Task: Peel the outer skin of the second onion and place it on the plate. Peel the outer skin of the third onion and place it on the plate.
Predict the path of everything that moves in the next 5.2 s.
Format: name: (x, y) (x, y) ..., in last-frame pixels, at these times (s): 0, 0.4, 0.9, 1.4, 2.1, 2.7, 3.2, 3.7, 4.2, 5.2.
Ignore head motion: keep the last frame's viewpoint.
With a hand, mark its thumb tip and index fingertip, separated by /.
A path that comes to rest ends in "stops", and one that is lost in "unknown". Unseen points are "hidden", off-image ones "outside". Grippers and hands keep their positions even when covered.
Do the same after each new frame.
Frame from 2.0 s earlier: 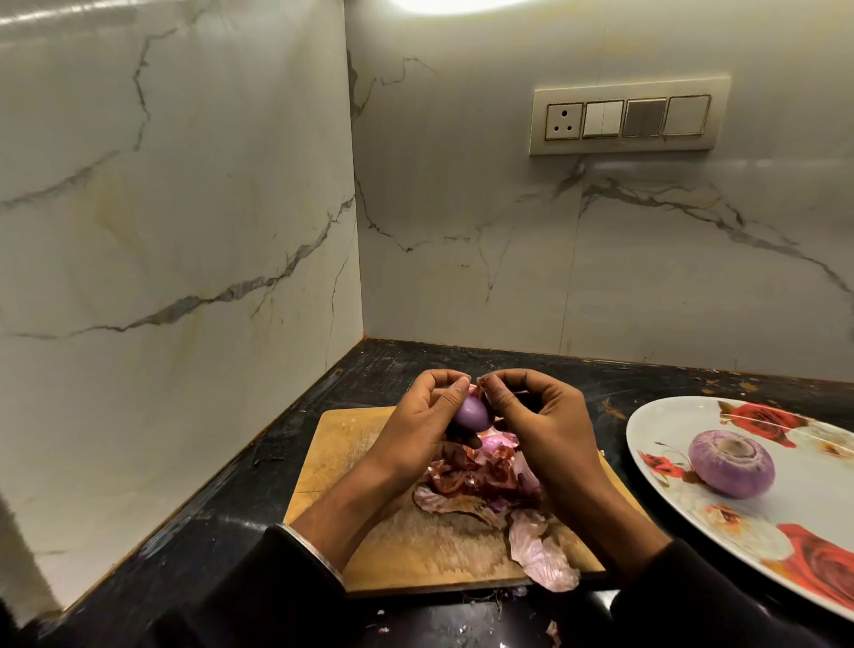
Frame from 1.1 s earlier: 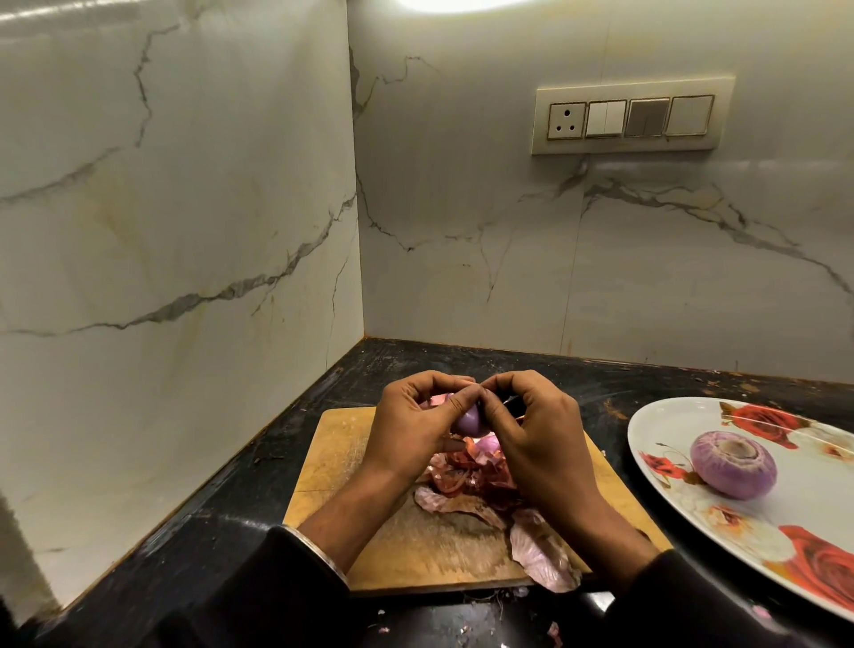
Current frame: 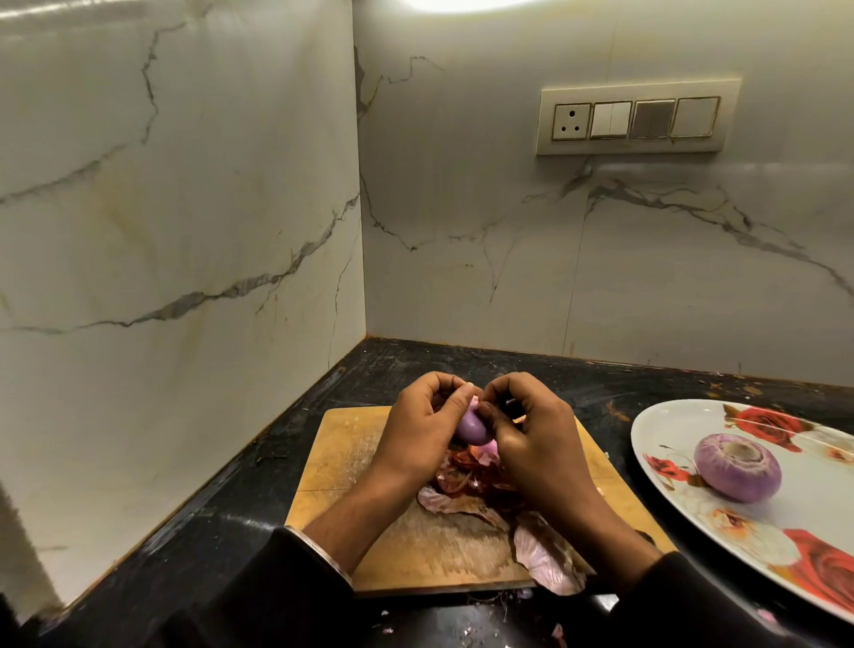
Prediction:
peeled purple onion: (471, 421) (475, 410) (450, 392) (466, 404) (470, 402) (455, 391) (450, 389) (483, 387) (589, 416) (759, 502)
left hand: (467, 384)/(474, 386) (470, 375)/(485, 383) (431, 357)/(469, 382) (462, 363)/(468, 379) (465, 371)/(470, 379) (427, 353)/(470, 382) (421, 357)/(455, 366) (480, 387)/(491, 383) (599, 421)/(582, 406) (801, 520)/(755, 476)
right hand: (480, 405)/(478, 404) (487, 399)/(483, 400) (504, 394)/(494, 385) (479, 396)/(480, 376) (491, 400)/(489, 394) (493, 398)/(484, 392) (473, 400)/(483, 372) (488, 414)/(502, 361) (631, 411)/(629, 388) (810, 524)/(818, 481)

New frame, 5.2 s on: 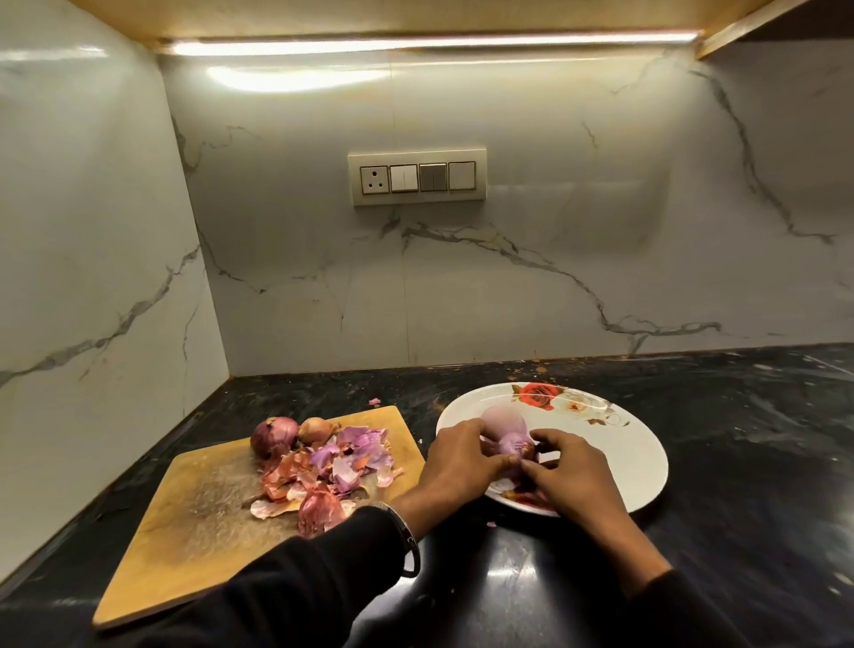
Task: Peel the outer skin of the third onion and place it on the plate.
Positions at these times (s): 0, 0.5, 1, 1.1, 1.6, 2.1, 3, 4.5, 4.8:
red onion with skin: (275, 437) (275, 437) (275, 437) (275, 431) (272, 429) (274, 405) (285, 427) (282, 420) (284, 419)
left hand: (516, 456)/(498, 434) (399, 415)/(399, 410) (282, 406)/(283, 400) (278, 411)/(275, 399) (289, 439)/(277, 404) (280, 418)/(276, 387) (276, 413)/(282, 415) (283, 409)/(294, 396) (296, 429)/(298, 393)
right hand: (519, 458)/(530, 428) (423, 421)/(421, 401) (301, 422)/(300, 399) (293, 424)/(294, 401) (298, 430)/(292, 413) (278, 429)/(290, 379) (268, 439)/(280, 400) (293, 414)/(292, 401) (307, 406)/(304, 399)

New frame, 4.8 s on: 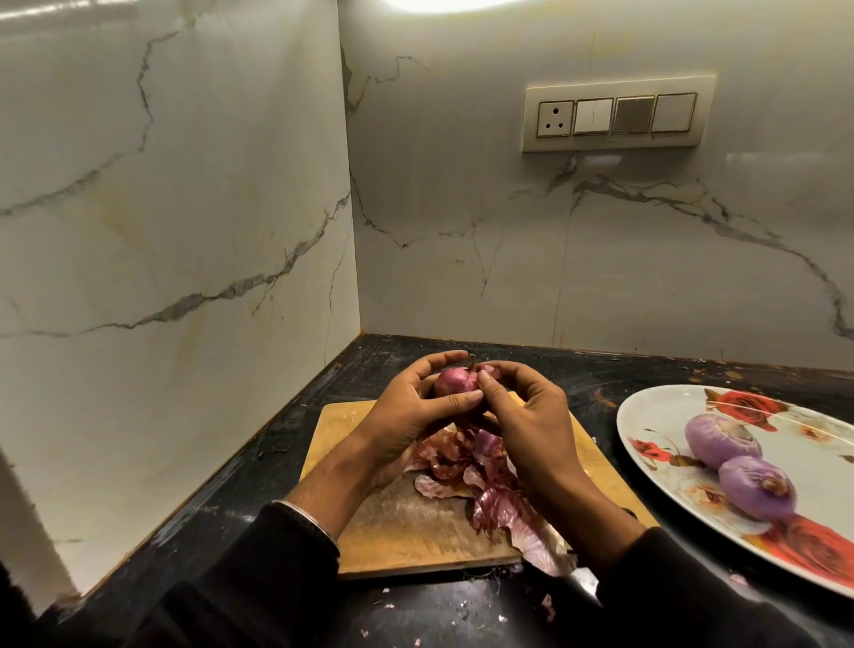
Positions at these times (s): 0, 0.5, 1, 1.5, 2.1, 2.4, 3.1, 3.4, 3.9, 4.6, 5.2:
red onion with skin: (459, 387) (460, 389) (459, 390) (458, 390) (469, 392) (471, 395) (477, 402) (477, 401) (476, 390) (456, 386) (464, 385)
left hand: (476, 402)/(469, 360) (479, 413)/(469, 359) (477, 414)/(468, 361) (478, 411)/(466, 358) (500, 426)/(476, 355) (507, 425)/(481, 353) (501, 437)/(480, 372) (508, 440)/(484, 371) (501, 428)/(479, 354) (489, 417)/(462, 352) (455, 371)/(465, 356)
right hand: (484, 376)/(478, 367) (488, 378)/(480, 350) (484, 382)/(471, 366) (483, 378)/(473, 361) (490, 375)/(485, 378) (492, 377)/(482, 376) (499, 361)/(495, 376) (514, 357)/(504, 367) (531, 355)/(519, 360) (470, 375)/(477, 368) (503, 376)/(494, 371)

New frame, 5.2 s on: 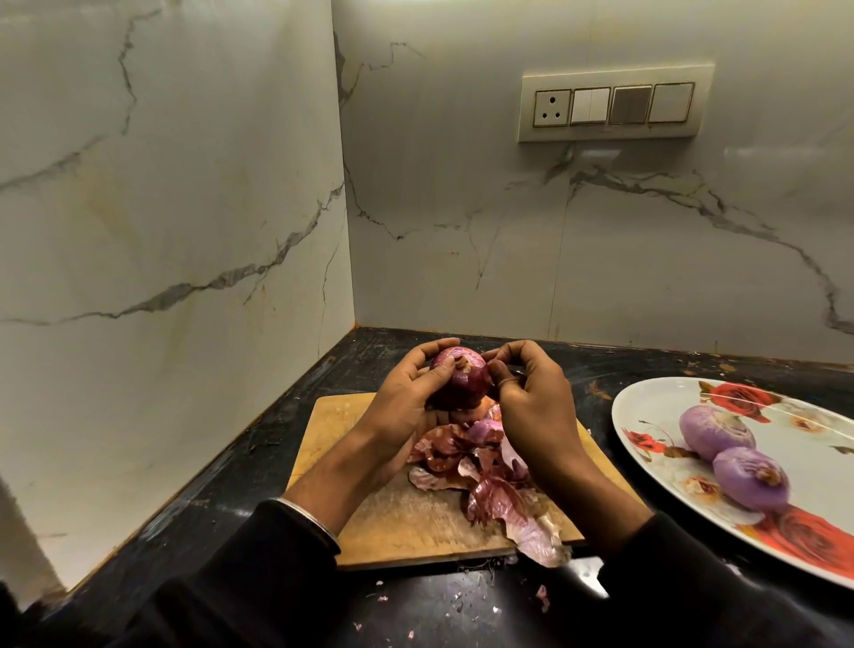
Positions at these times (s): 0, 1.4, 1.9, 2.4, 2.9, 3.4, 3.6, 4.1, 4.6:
red onion with skin: (459, 377) (449, 373) (453, 373) (449, 368) (447, 363) (452, 367) (449, 367) (452, 372) (452, 377)
left hand: (450, 362)/(460, 348) (428, 346)/(450, 349) (449, 364)/(458, 346) (442, 362)/(445, 343) (430, 349)/(440, 349) (436, 346)/(448, 353) (428, 342)/(450, 355) (453, 362)/(458, 350) (455, 364)/(455, 358)
right hand: (498, 368)/(489, 362) (469, 365)/(471, 352) (484, 361)/(479, 362) (472, 350)/(523, 296) (440, 389)/(458, 341) (473, 362)/(475, 344) (467, 368)/(469, 340) (466, 362)/(471, 341) (470, 371)/(471, 366)

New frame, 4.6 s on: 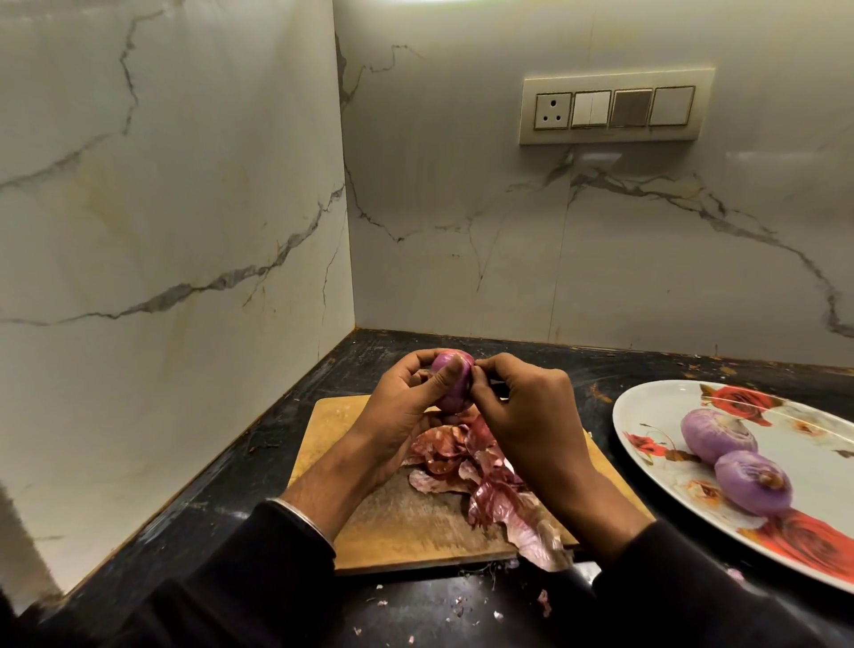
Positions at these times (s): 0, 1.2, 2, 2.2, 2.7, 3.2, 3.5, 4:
left hand: (456, 367)/(456, 360) (456, 363)/(451, 369) (455, 366)/(457, 365) (453, 361)/(454, 363) (450, 361)/(457, 365) (447, 357)/(459, 365) (444, 358)/(458, 363) (437, 347)/(453, 366)
right hand: (471, 373)/(472, 369) (468, 374)/(468, 369) (500, 357)/(490, 355) (477, 358)/(472, 349) (481, 371)/(475, 351) (489, 363)/(484, 347) (484, 365)/(479, 348) (458, 370)/(465, 346)

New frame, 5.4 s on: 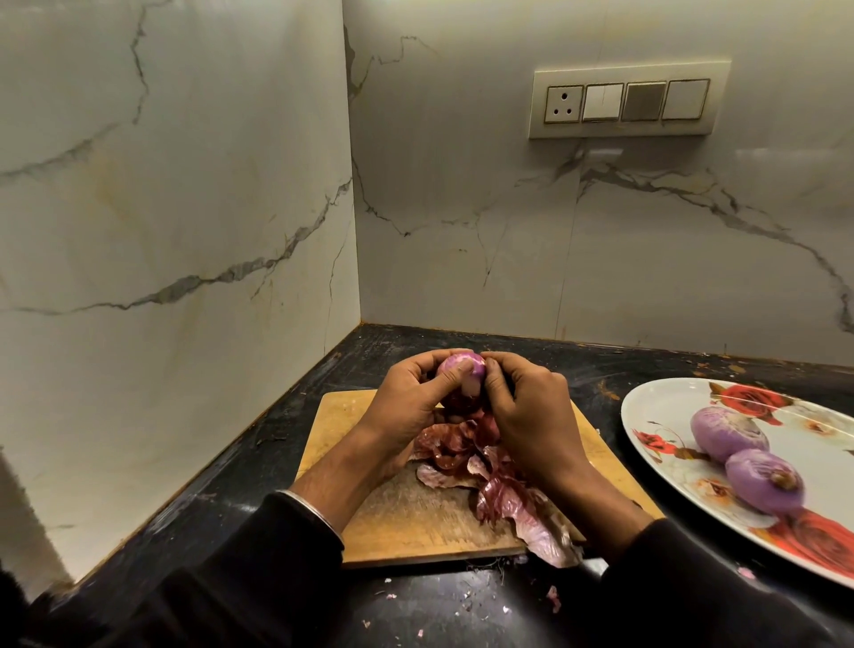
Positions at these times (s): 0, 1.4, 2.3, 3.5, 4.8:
left hand: (466, 364)/(475, 356) (453, 356)/(462, 349) (461, 362)/(467, 353) (435, 350)/(457, 346) (456, 360)/(466, 354)
right hand: (488, 362)/(474, 353) (474, 361)/(475, 345) (488, 364)/(482, 351) (461, 382)/(470, 356) (479, 373)/(484, 363)

